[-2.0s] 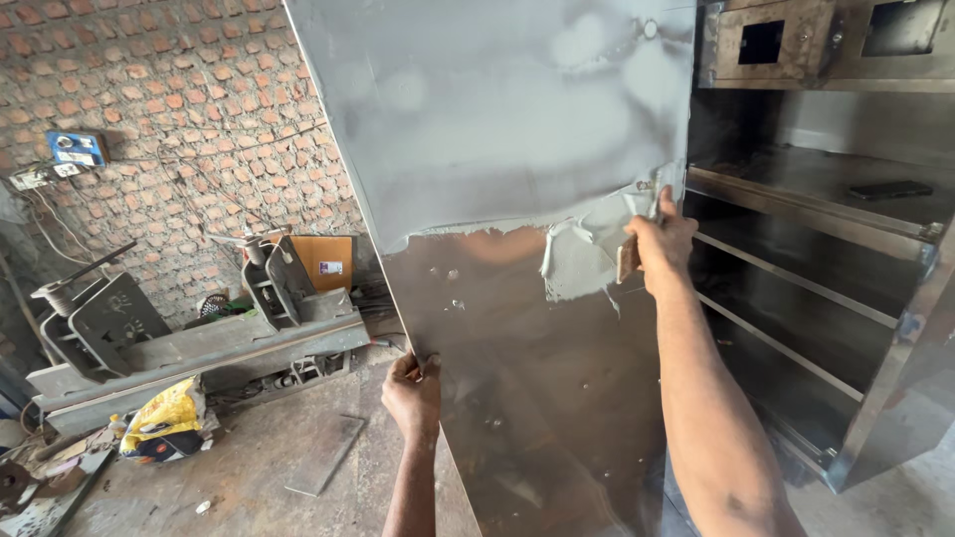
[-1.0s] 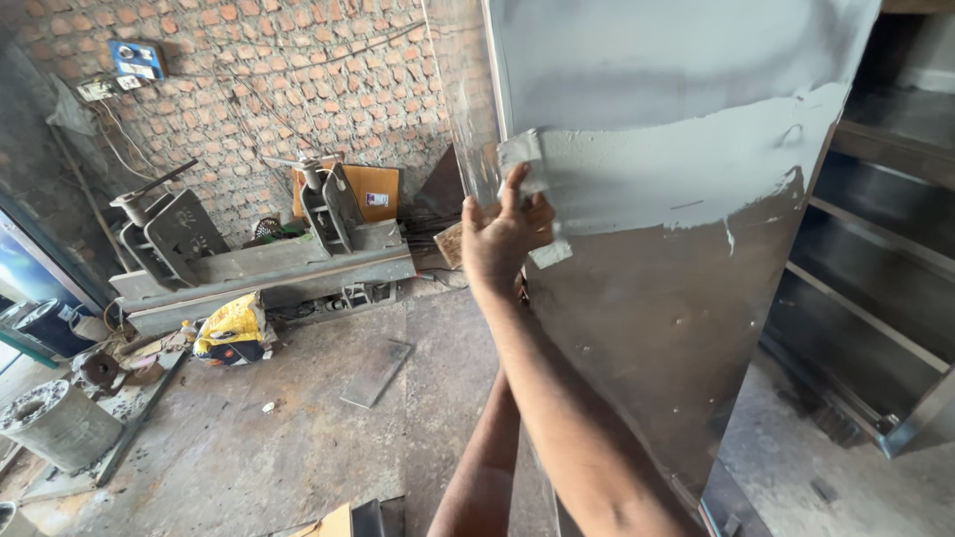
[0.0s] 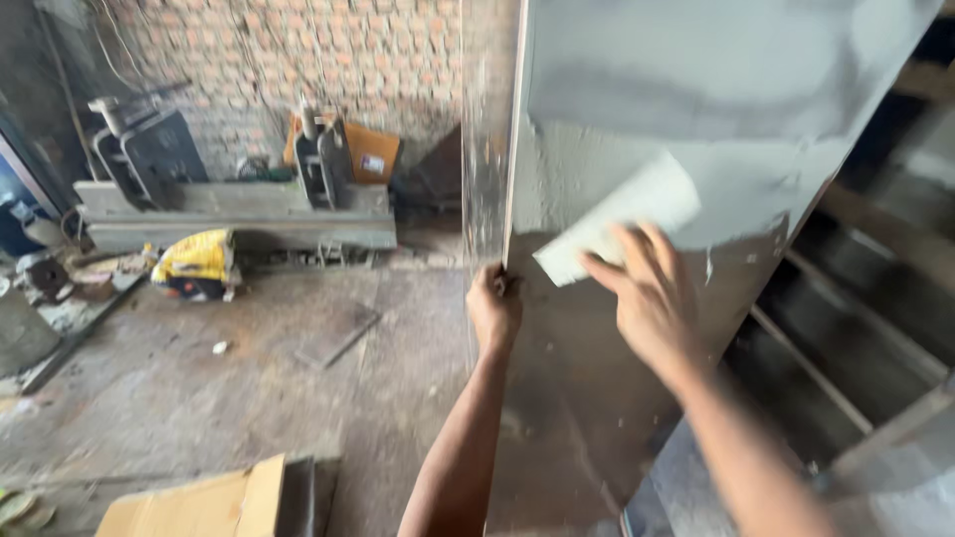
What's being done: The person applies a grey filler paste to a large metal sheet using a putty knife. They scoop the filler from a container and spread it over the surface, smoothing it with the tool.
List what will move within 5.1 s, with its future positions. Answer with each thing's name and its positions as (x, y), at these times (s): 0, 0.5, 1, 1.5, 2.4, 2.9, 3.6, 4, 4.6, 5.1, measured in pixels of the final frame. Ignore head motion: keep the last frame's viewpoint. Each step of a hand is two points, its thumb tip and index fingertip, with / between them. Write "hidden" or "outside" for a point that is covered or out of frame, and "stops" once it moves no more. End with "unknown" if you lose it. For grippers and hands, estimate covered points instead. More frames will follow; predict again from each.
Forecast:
wide putty knife with wooden handle: (630, 231) (558, 177) (569, 177) (713, 193) (736, 302) (695, 338) (728, 285) (599, 277) (483, 273) (598, 363)
left hand: (520, 271)/(508, 254) (522, 277)/(505, 266) (514, 278)/(502, 263) (503, 288)/(491, 271) (484, 298)/(474, 289) (492, 321)/(486, 308) (499, 319)/(491, 315) (498, 343)/(496, 314) (503, 355)/(501, 329) (510, 338)/(487, 306)
right hand: (631, 280)/(589, 260) (567, 222)/(547, 223) (593, 217)/(576, 215) (722, 236)/(691, 225) (728, 334)/(713, 306) (677, 354)/(679, 321) (715, 286)/(736, 266) (565, 282)/(620, 251) (445, 257)/(506, 244) (572, 365)/(590, 340)

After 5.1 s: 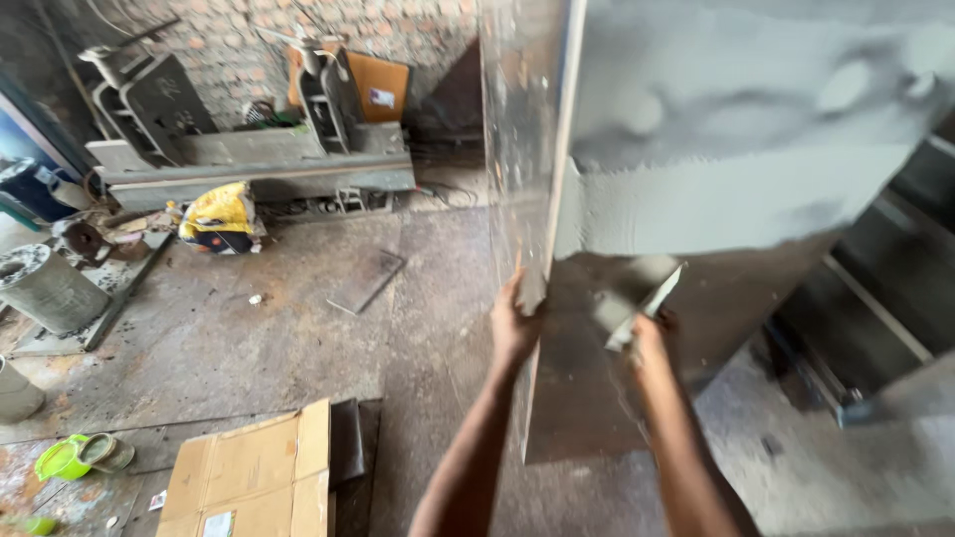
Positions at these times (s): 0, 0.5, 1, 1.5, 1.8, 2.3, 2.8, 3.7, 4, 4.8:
wide putty knife with wooden handle: (645, 310) (592, 216) (589, 212) (738, 204) (852, 198) (871, 270) (734, 276) (780, 277) (758, 275) (538, 289)
left hand: (550, 289)/(523, 255) (555, 269)/(537, 249) (557, 275)/(542, 255) (544, 283)/(537, 268) (535, 289)/(524, 272) (525, 292)/(512, 274) (519, 290)/(509, 276) (507, 238)/(501, 215) (494, 226)/(498, 227) (517, 191)/(522, 221)
right hand: (617, 314)/(635, 285) (600, 263)/(580, 244) (599, 256)/(587, 234) (728, 247)/(711, 227) (848, 236)/(824, 216) (838, 298)/(854, 277) (701, 294)/(707, 265) (764, 284)/(784, 244) (743, 267)/(748, 253) (494, 272)/(559, 257)

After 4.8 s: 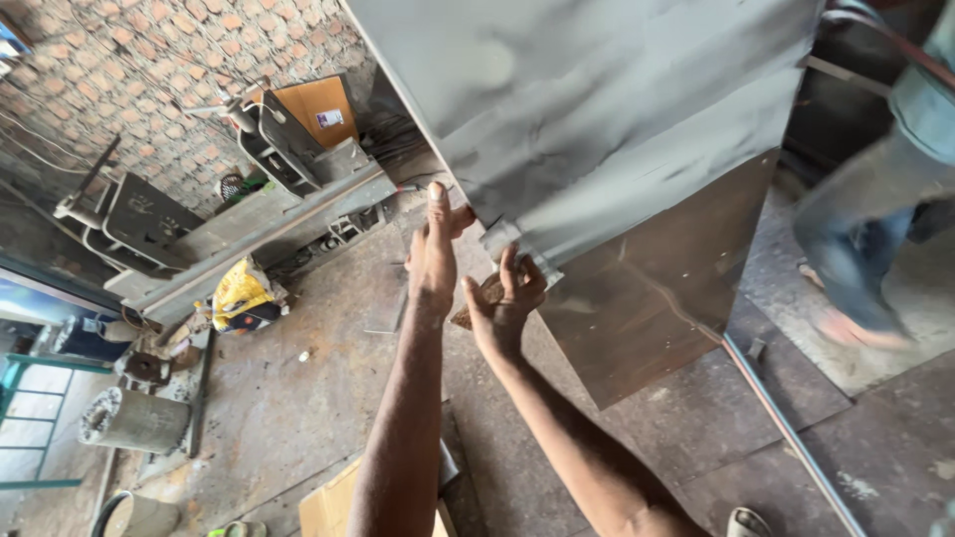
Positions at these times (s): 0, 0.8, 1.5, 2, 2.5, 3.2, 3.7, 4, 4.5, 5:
wide putty knife with wooden handle: (507, 272) (789, 131) (625, 217) (478, 314) (720, 264) (699, 249) (712, 260) (747, 208) (651, 261) (542, 317)
left hand: (429, 194)/(464, 209) (414, 211)/(427, 202) (423, 199)/(449, 200) (402, 184)/(442, 186) (494, 288)/(476, 273) (544, 325)/(504, 316) (538, 324)/(501, 320) (546, 326)/(512, 322) (526, 371)/(510, 334) (508, 348)/(511, 330)
right hand: (459, 272)/(512, 232) (772, 127)/(780, 111) (610, 228)/(622, 183) (476, 336)/(470, 314) (698, 301)/(707, 257) (681, 269)/(674, 249) (706, 273)/(709, 245) (729, 221)/(761, 182) (620, 282)/(656, 246) (505, 339)/(544, 302)

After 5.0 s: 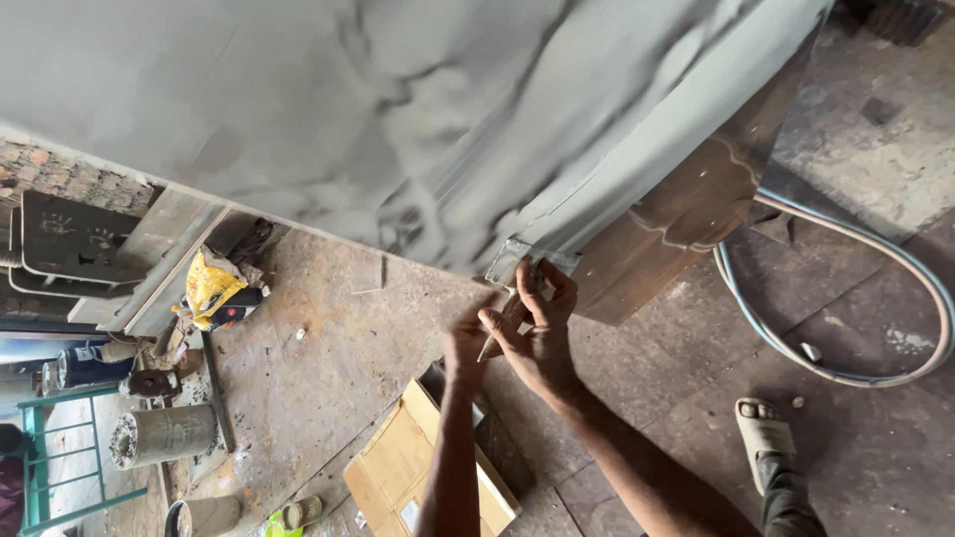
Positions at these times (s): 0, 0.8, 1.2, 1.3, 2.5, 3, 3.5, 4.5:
wide putty knife with wooden handle: (521, 283) (720, 213) (844, 9) (814, 12) (534, 345) (735, 143) (762, 129) (610, 197)
left hand: (492, 316)/(490, 292) (600, 335)/(600, 281) (588, 323)/(584, 260) (588, 324)/(583, 259) (606, 371)/(605, 333) (629, 268)/(623, 242) (603, 246)/(593, 229) (622, 262)/(626, 244)
right hand: (481, 320)/(517, 267) (701, 219)/(730, 187) (804, 50)/outside (791, 53)/outside (539, 380)/(529, 326) (721, 179)/(707, 164) (747, 147)/(772, 96) (585, 212)/(619, 153)

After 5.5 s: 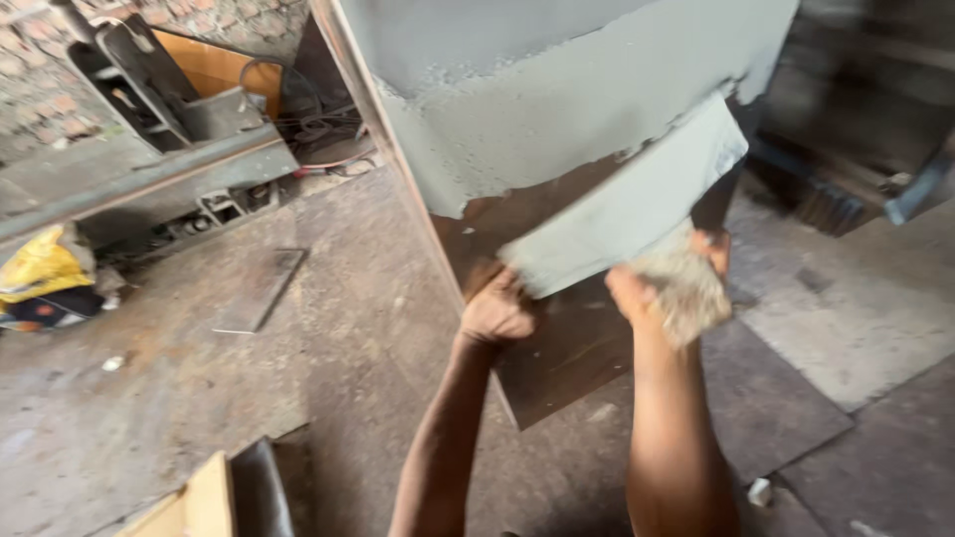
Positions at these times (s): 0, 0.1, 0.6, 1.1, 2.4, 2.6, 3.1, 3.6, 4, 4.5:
wide putty knife with wooden handle: (645, 224) (641, 217) (635, 137) (457, 134) (905, 10) (781, 152) (668, 247) (734, 143) (639, 183) (495, 240)
left hand: (553, 301)/(557, 267) (552, 293)/(556, 266) (549, 266)/(545, 242) (551, 263)/(550, 224) (544, 283)/(534, 251) (538, 278)/(530, 249) (533, 274)/(524, 244) (537, 267)/(536, 235) (548, 291)/(552, 259) (545, 363)/(549, 320)
right hand: (645, 214)/(670, 191) (663, 208)/(669, 193) (652, 188)/(600, 197) (509, 170)/(459, 188) (925, 65)/(861, 65) (763, 207)/(748, 178) (657, 272)/(655, 231) (715, 159)/(726, 113) (620, 190)/(643, 144) (451, 252)/(510, 197)

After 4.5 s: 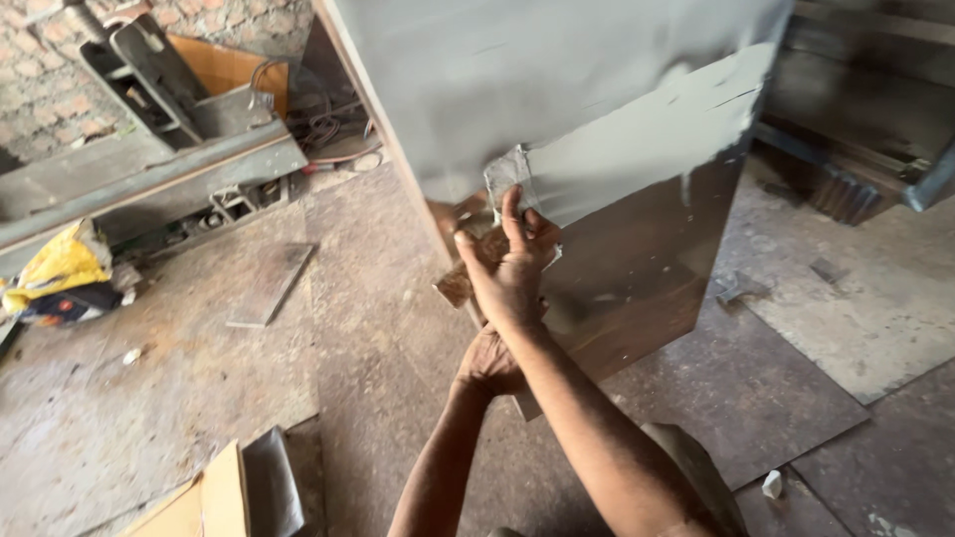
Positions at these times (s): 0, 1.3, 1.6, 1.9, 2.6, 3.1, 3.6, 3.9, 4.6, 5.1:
wide putty knife with wooden handle: (500, 227) (666, 231) (537, 199) (500, 204) (592, 172) (791, 94) (757, 234) (671, 220) (679, 248) (703, 209)
left hand: (551, 351)/(555, 307) (548, 328)/(558, 261) (546, 298)/(560, 248) (544, 298)/(558, 247) (544, 319)/(556, 263) (573, 295)/(560, 259) (568, 298)/(551, 263) (568, 298)/(552, 260) (556, 300)/(514, 272) (507, 319)/(456, 296)
right hand: (456, 239)/(515, 183) (648, 250)/(646, 190) (584, 236)/(542, 242) (542, 246)/(508, 247) (616, 225)/(585, 214) (832, 136)/(760, 138) (736, 254)/(741, 241) (651, 258)/(649, 233) (673, 261)/(683, 214) (679, 218)/(699, 182)

